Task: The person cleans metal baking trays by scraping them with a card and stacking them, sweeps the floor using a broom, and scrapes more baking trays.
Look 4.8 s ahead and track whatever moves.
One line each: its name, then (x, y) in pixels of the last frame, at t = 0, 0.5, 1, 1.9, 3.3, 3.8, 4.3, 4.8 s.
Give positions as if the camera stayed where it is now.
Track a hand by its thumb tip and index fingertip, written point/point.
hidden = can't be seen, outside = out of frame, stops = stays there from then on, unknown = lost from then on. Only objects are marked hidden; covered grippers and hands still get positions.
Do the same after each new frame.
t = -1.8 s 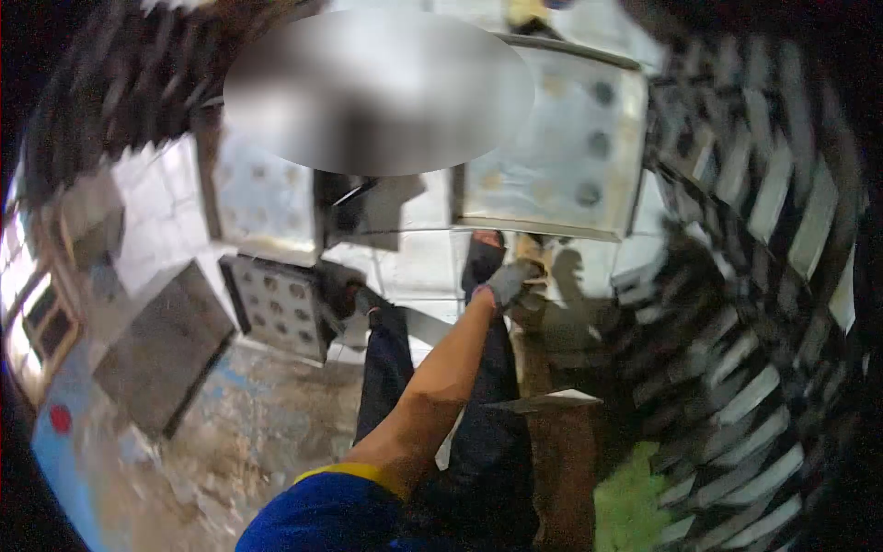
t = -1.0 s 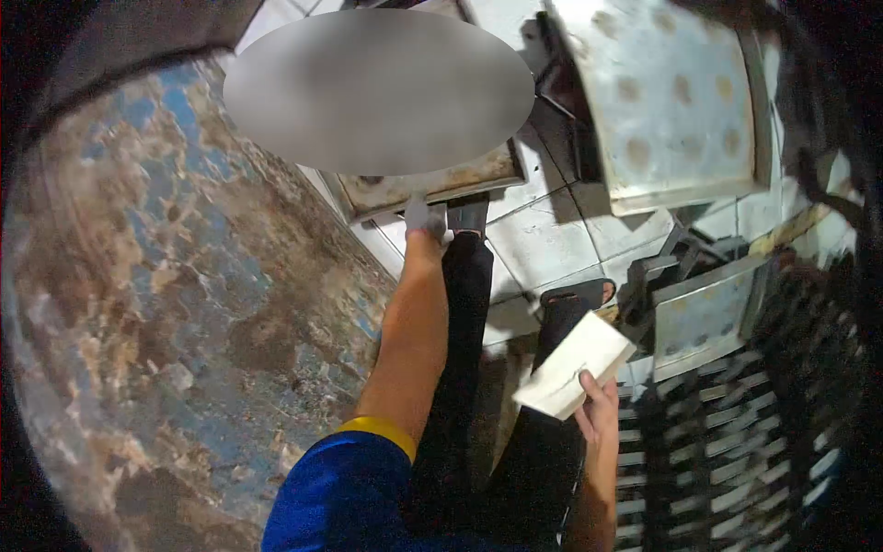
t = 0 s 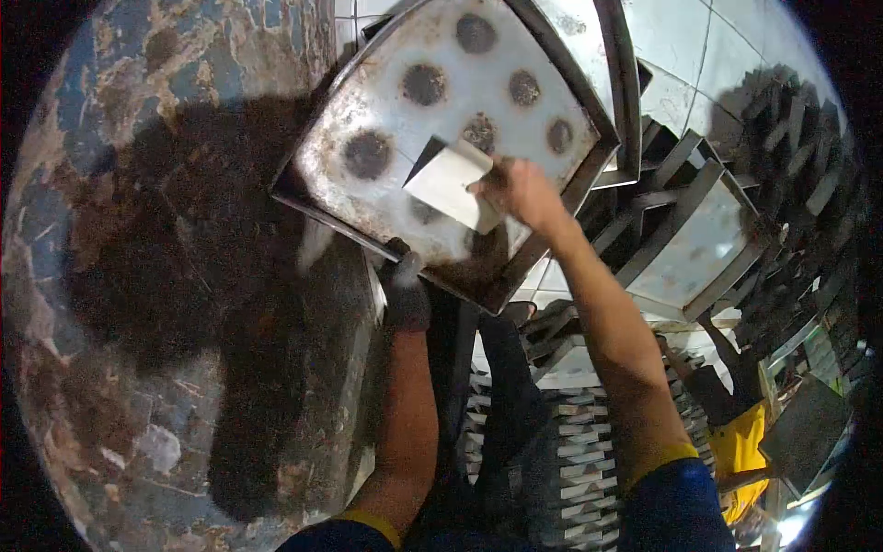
white scraper card: (453, 186) (573, 96) (510, 53) (714, 282) (546, 485) (522, 477) (576, 480) (558, 419)
metal baking tray with dark spots: (448, 149) (452, 151) (440, 164) (562, 245) (618, 408) (601, 393) (595, 381) (595, 381)
metal baking tray with faint spots: hidden hidden hidden (577, 174) (577, 174) (577, 174) (577, 174) (537, 126)
left hand: (409, 255)/(406, 240) (401, 256)/(405, 243) (392, 267)/(395, 254) (481, 397)/(480, 351) (610, 445)/(604, 446) (573, 427)/(571, 426) (555, 419)/(550, 410) (454, 159)/(430, 152)
right hand: (489, 191)/(486, 170) (570, 128)/(585, 118) (523, 86)/(524, 84) (695, 309)/(705, 285) (543, 487)/(550, 483) (522, 479)/(523, 473) (579, 483)/(582, 474) (566, 426)/(562, 409)

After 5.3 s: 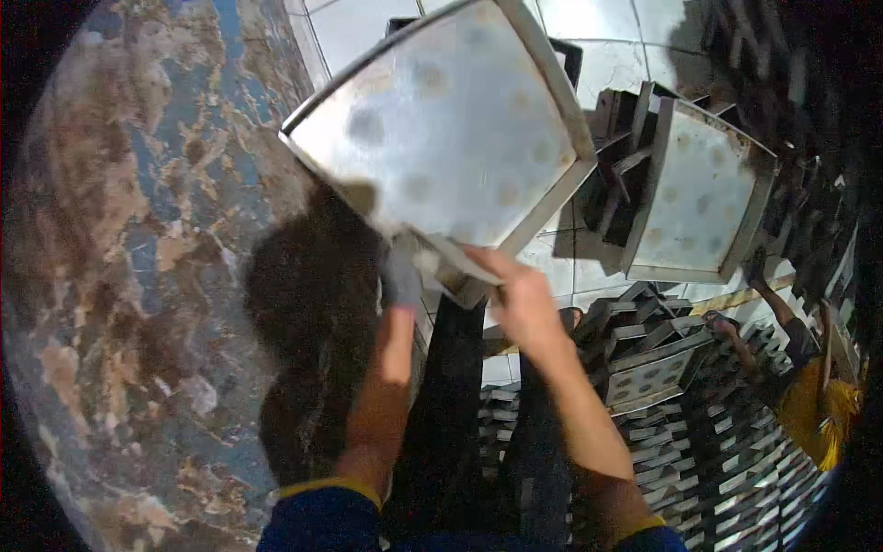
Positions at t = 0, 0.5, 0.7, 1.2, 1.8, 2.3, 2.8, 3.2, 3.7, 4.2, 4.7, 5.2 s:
white scraper card: (455, 258) (474, 371) hidden hidden (652, 538) (623, 507) (582, 489) (600, 484) (612, 456) (601, 309) (485, 348) (485, 444)
metal baking tray with faint spots: (441, 145) (264, 267) hidden hidden hidden (706, 448) (676, 426) (686, 424) (700, 423) hidden hidden hidden
metal baking tray with dark spots: (567, 61) (567, 61) (567, 61) (567, 61) (567, 61) (567, 61) (567, 61) (567, 61) (567, 61) (515, 149) hidden hidden
left hand: (403, 229)/(405, 222) (303, 444)/(288, 391) (295, 528)/(242, 451) unknown
right hand: (489, 294)/(481, 251) (585, 412)/(561, 349) unknown

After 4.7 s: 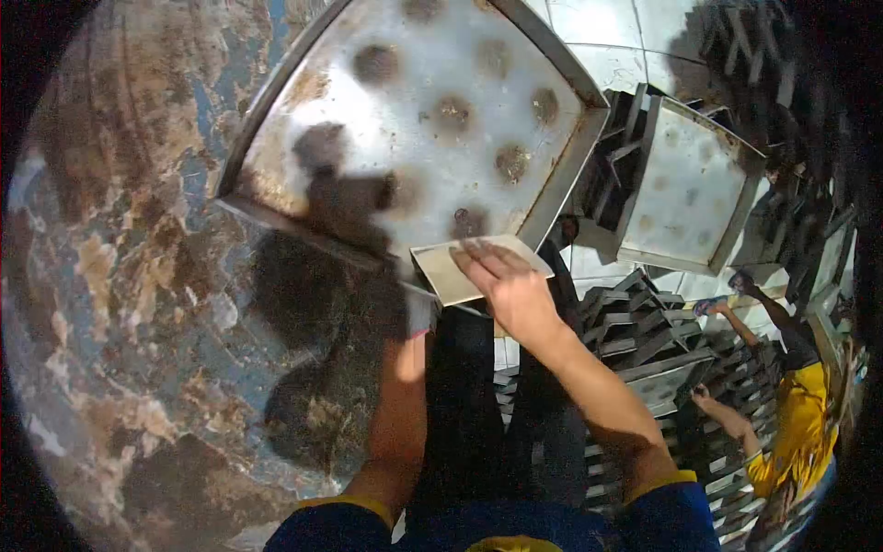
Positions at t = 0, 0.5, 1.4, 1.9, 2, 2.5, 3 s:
white scraper card: (476, 268) (467, 272) (732, 389) (731, 295) (791, 199) (673, 438) (613, 494)
metal baking tray with dark spots: (421, 138) (462, 146) (514, 171) (494, 141) (476, 116) (584, 158) (692, 335)
left hand: (377, 257)/(388, 249) (407, 324)/(418, 304) (415, 410)/(411, 384) (419, 441)/(385, 439) (412, 442)/(379, 436) (374, 426)/(359, 409) (654, 437)/(642, 435)
right hand: (497, 275)/(474, 245) (512, 325)/(482, 279) (754, 382)/(799, 362) (723, 333)/(745, 307) (766, 268)/(785, 218) (696, 149)/(689, 119) (623, 494)/(630, 480)

